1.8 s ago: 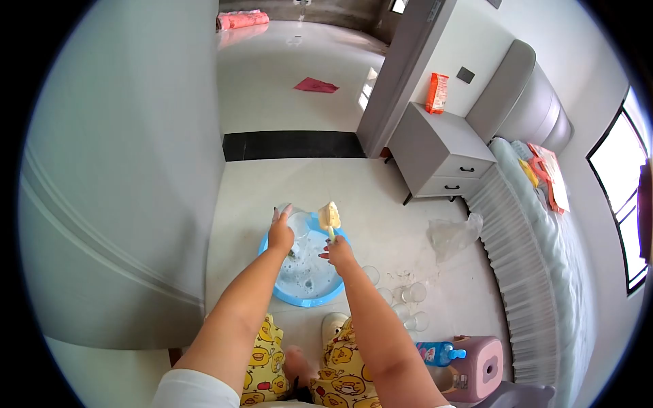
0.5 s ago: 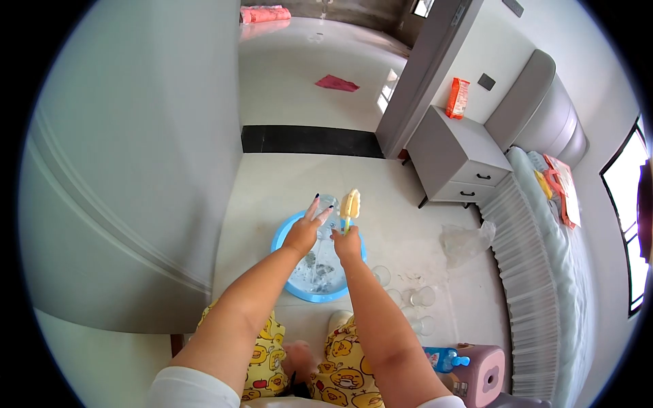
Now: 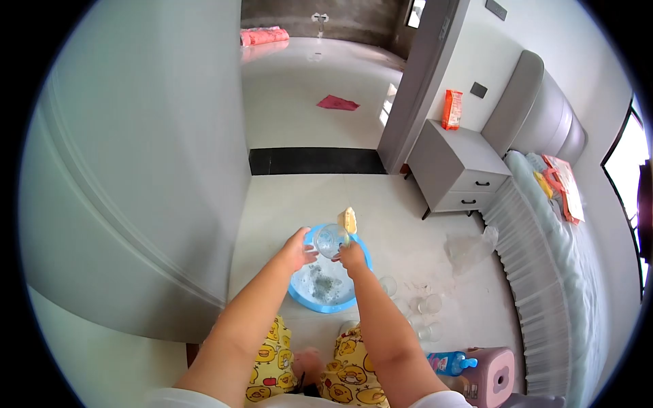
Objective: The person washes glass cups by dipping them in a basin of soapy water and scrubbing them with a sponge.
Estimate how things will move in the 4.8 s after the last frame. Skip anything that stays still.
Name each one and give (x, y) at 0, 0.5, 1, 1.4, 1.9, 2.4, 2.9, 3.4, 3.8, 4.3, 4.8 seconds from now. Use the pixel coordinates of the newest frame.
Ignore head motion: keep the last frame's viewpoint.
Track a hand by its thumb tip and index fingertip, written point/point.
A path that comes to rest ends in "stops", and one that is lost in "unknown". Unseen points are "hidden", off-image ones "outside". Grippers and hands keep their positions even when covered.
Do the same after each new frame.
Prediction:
clear glass cup: (329, 241) (323, 236) (316, 238) (321, 242) (321, 248) (320, 252) (316, 254) (319, 256) (320, 257) (321, 253) (314, 242)
yellow sponge brush with handle: (349, 222) (335, 211) (318, 247) (326, 239) (323, 247) (321, 248) (316, 252) (313, 259) (321, 253) (320, 248) (321, 244)
left hand: (309, 227)/(310, 237) (306, 220)/(325, 223) (302, 221)/(316, 225) (310, 225)/(316, 228) (313, 232)/(319, 235) (311, 235)/(315, 239) (307, 238)/(311, 242) (307, 239)/(308, 245) (312, 238)/(315, 243) (311, 236)/(318, 241) (311, 229)/(307, 235)
right hand: (340, 245)/(339, 246) (340, 241)/(341, 242) (341, 260)/(340, 254) (345, 251)/(353, 255) (343, 255)/(346, 255) (337, 255)/(347, 260) (330, 255)/(338, 259) (324, 265)/(334, 268) (335, 255)/(344, 259) (331, 254)/(334, 254) (337, 255)/(342, 259)

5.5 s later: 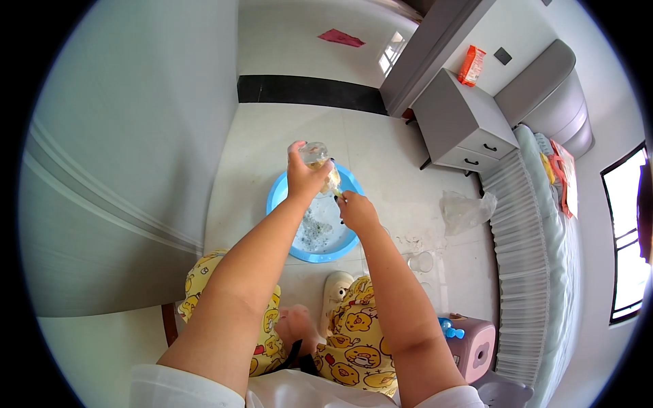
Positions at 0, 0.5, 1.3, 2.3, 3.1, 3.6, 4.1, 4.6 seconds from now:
clear glass cup: (318, 165) (313, 191) (318, 186) (316, 156) (313, 169) (321, 170) (319, 176) (316, 175)
yellow sponge brush with handle: (330, 178) (313, 192) (313, 194) (330, 173) (311, 181) (325, 176) (322, 173) (317, 188)
left hand: (329, 163)/(304, 143) (304, 168)/(301, 177) (305, 165)/(303, 176) (326, 155)/(299, 134) (294, 151)/(308, 156) (301, 148)/(318, 151) (300, 156)/(319, 161) (294, 156)/(307, 159)
right hand: (338, 200)/(342, 206) (322, 208)/(329, 204) (317, 202)/(328, 211) (338, 188)/(346, 198) (320, 189)/(326, 199) (340, 186)/(346, 196) (327, 183)/(333, 190) (324, 200)/(332, 203)

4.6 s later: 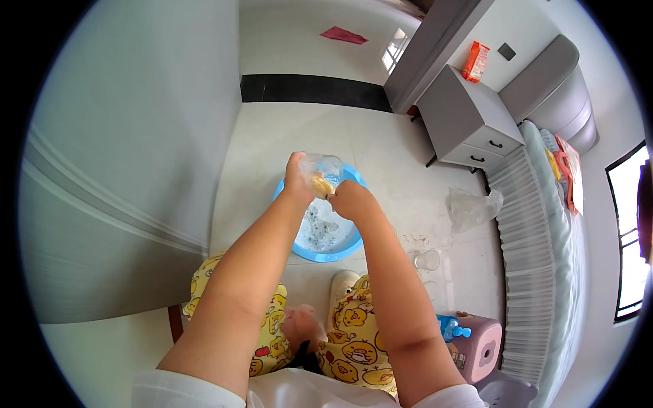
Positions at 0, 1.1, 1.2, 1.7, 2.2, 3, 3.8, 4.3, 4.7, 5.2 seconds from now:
clear glass cup: (321, 173) (321, 179) (321, 183) (323, 177) (317, 169) (314, 170) (333, 174) (341, 175) (334, 173) (335, 174)
yellow sponge brush with handle: (322, 187) (318, 184) (327, 178) (324, 190) (344, 176) (343, 190) (349, 164) (351, 162) (341, 160) (356, 161)
left hand: (299, 154)/(312, 158) (305, 159)/(312, 164) (305, 161)/(316, 166) (302, 158)/(314, 161) (298, 148)/(314, 150) (318, 154)/(301, 154) (345, 182)/(330, 144) (347, 190)/(334, 143) (346, 183)/(323, 140) (349, 174)/(320, 140)
right hand: (330, 199)/(338, 202) (326, 195)/(328, 206) (334, 184)/(337, 194) (331, 201)/(338, 209) (364, 188)/(364, 201) (363, 199)/(366, 201) (366, 184)/(368, 187) (365, 177)/(369, 185) (359, 179)/(364, 186) (370, 179)/(372, 189)

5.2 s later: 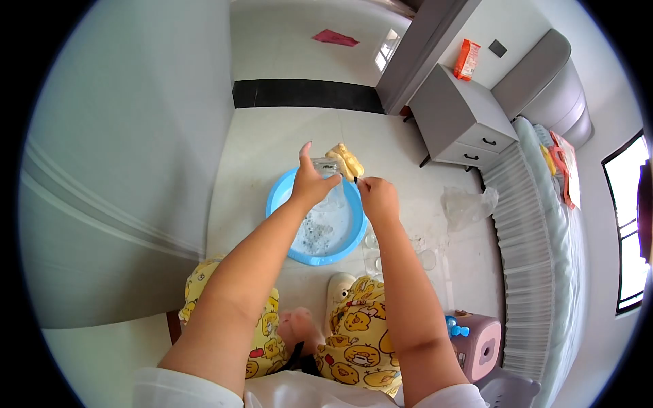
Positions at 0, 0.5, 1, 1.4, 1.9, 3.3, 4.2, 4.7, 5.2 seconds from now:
left hand: (340, 177)/(310, 143) (325, 156)/(301, 149) (305, 152)/(317, 154) (302, 149)/(317, 151) (299, 150)/(318, 152) (302, 153)/(318, 157) (334, 173)/(331, 178) (324, 169)/(318, 165) (318, 163)/(328, 169)
right hand: (360, 181)/(363, 191) (357, 179)/(359, 188) (358, 177)/(360, 185) (357, 177)/(359, 185) (357, 177)/(350, 189) (347, 185)/(342, 191) (347, 184)/(352, 182) (351, 174)/(351, 178) (352, 171)/(353, 179)

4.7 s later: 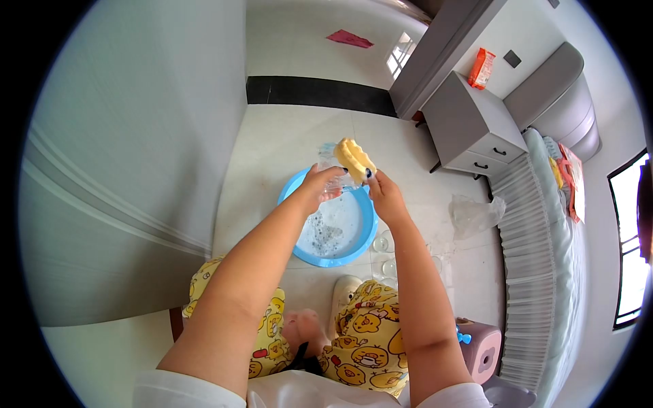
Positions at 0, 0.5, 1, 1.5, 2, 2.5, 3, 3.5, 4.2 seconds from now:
clear glass cup: (335, 169) (339, 171) (338, 173) (343, 178) (348, 183) (347, 175) (345, 165) (347, 167) (340, 164)
yellow sponge brush with handle: (355, 161) (356, 158) (355, 157) (362, 160) (365, 160) (376, 161) (368, 158) (369, 162) (375, 169)
left hand: (342, 171)/(335, 167) (337, 165)/(345, 171) (334, 162)/(346, 172) (341, 170)/(348, 178) (354, 184)/(350, 182) (353, 180)/(344, 171) (340, 165)/(353, 169) (340, 165)/(354, 168) (350, 176)/(328, 151)
right hand: (369, 177)/(368, 182) (370, 175)/(370, 183) (367, 178)/(370, 181) (369, 179)/(374, 179) (373, 179)/(378, 180) (380, 180)/(386, 181) (376, 173)/(375, 165) (376, 181)/(376, 184) (376, 182)/(378, 186)

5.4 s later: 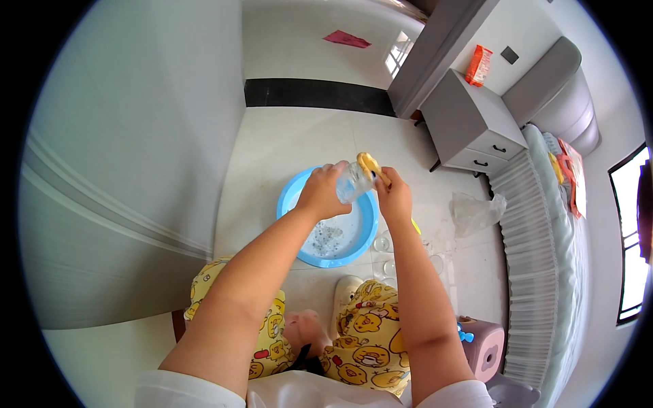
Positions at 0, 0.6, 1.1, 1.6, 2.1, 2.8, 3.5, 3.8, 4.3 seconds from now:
clear glass cup: (351, 182) (352, 190) (353, 187) (352, 182) (353, 182) (347, 174) (351, 187) (356, 189) (340, 173)
yellow sponge brush with handle: (369, 167) (367, 167) (369, 167) (365, 161) (371, 165) (370, 168) (354, 163) (364, 165) (371, 177)
left hand: (347, 205)/(345, 164) (342, 209)/(351, 173) (345, 208)/(348, 169) (347, 203)/(347, 163) (348, 204)/(345, 165) (347, 197)/(336, 158) (352, 211)/(340, 171) (354, 214)/(348, 173) (347, 177)/(331, 169)
right hand: (377, 178)/(380, 171) (374, 183)/(376, 176) (375, 183)/(377, 177) (376, 179)/(377, 173) (383, 183)/(380, 170) (383, 188)/(378, 175) (375, 181)/(367, 168) (382, 185)/(374, 175) (382, 192)/(381, 180)

